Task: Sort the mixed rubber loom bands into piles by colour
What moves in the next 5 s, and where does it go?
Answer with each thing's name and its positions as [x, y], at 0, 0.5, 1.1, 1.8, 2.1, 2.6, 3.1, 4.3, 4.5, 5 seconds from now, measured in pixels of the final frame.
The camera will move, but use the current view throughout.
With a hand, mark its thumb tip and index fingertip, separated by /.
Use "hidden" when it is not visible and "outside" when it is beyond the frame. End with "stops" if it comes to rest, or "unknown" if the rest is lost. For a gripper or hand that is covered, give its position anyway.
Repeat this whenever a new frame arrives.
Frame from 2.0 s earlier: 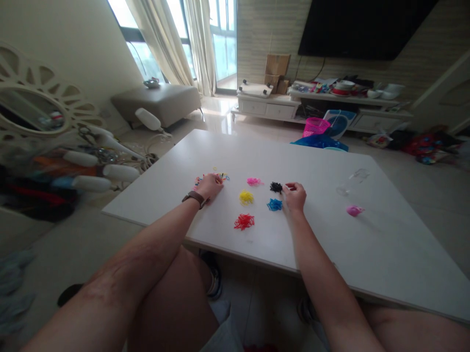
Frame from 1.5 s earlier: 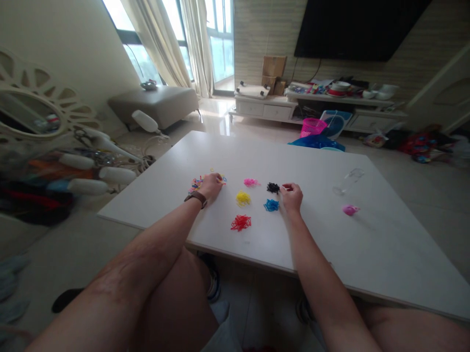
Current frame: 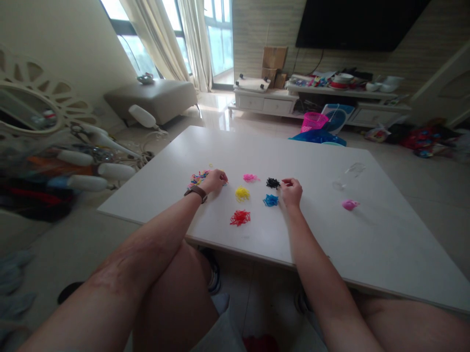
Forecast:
red loom band: hidden hidden hidden hidden hidden hidden [246, 185] [255, 189] [256, 192] [248, 210]
blue loom band: hidden hidden hidden hidden [242, 186] [253, 188] [275, 194] hidden hidden hidden
left hand: [223, 183]/[227, 183] [224, 185]/[226, 185] [226, 185]/[228, 183] [227, 188]/[231, 187] [242, 189]/[242, 186] [252, 191]/[252, 187] [245, 187]/[247, 186] [253, 190]/[254, 190] [249, 186]/[250, 186] [241, 190]/[245, 191]
right hand: [283, 183]/[282, 182] [284, 183]/[282, 182] [276, 182]/[275, 182] [276, 182]/[274, 182] [261, 186]/[261, 188] [258, 190]/[257, 191] [278, 192]/[277, 192] [257, 192]/[256, 194] [259, 192]/[259, 196] [253, 209]/[251, 212]

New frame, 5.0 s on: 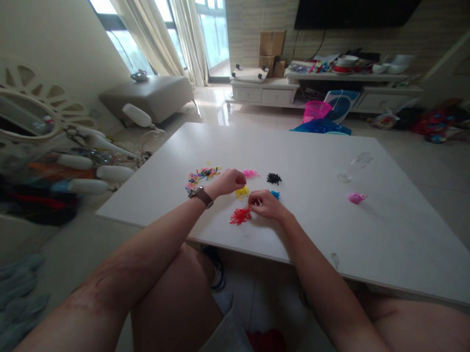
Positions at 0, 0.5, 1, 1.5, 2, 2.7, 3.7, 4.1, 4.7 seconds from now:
left hand: [241, 187]/[245, 187] [240, 184]/[244, 184] [218, 174]/[219, 173] [196, 179]/[194, 177] [196, 187]/[193, 185] [196, 181]/[192, 183] stops

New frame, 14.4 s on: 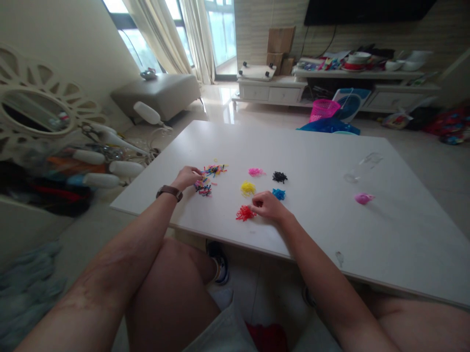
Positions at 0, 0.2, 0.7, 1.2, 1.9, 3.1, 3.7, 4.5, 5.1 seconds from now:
red loom band: hidden hidden hidden hidden hidden [249, 192] [247, 207] hidden hidden
black loom band: hidden hidden hidden hidden hidden hidden [244, 189] [254, 188] [281, 177]
left hand: [206, 179]/[203, 178] [206, 180]/[204, 177] [205, 181]/[202, 180] [205, 181]/[203, 179] [204, 179]/[201, 179] [247, 192]/[247, 191] [244, 192]/[245, 190] [249, 191]/[249, 187] [249, 181]/[250, 180]
right hand: [250, 206]/[261, 209] [251, 207]/[261, 209] [251, 206]/[261, 209] [251, 207]/[261, 209] [250, 206]/[261, 209] [251, 194]/[251, 196] [250, 208]/[250, 210] [260, 189]/[261, 192] [283, 176]/[283, 178]

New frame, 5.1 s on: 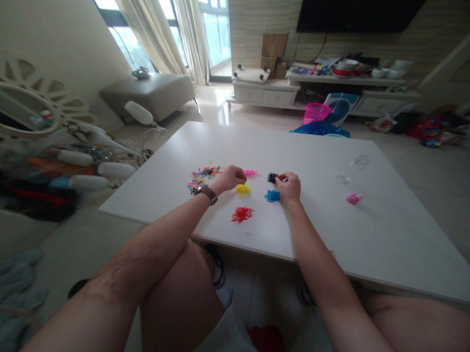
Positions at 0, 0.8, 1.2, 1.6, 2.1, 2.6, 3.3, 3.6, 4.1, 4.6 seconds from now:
left hand: [244, 183]/[246, 182] [247, 177]/[250, 174] [238, 174]/[241, 172] [208, 173]/[208, 171] [203, 183]/[203, 181] [204, 184]/[207, 178] [207, 184]/[206, 181] stops

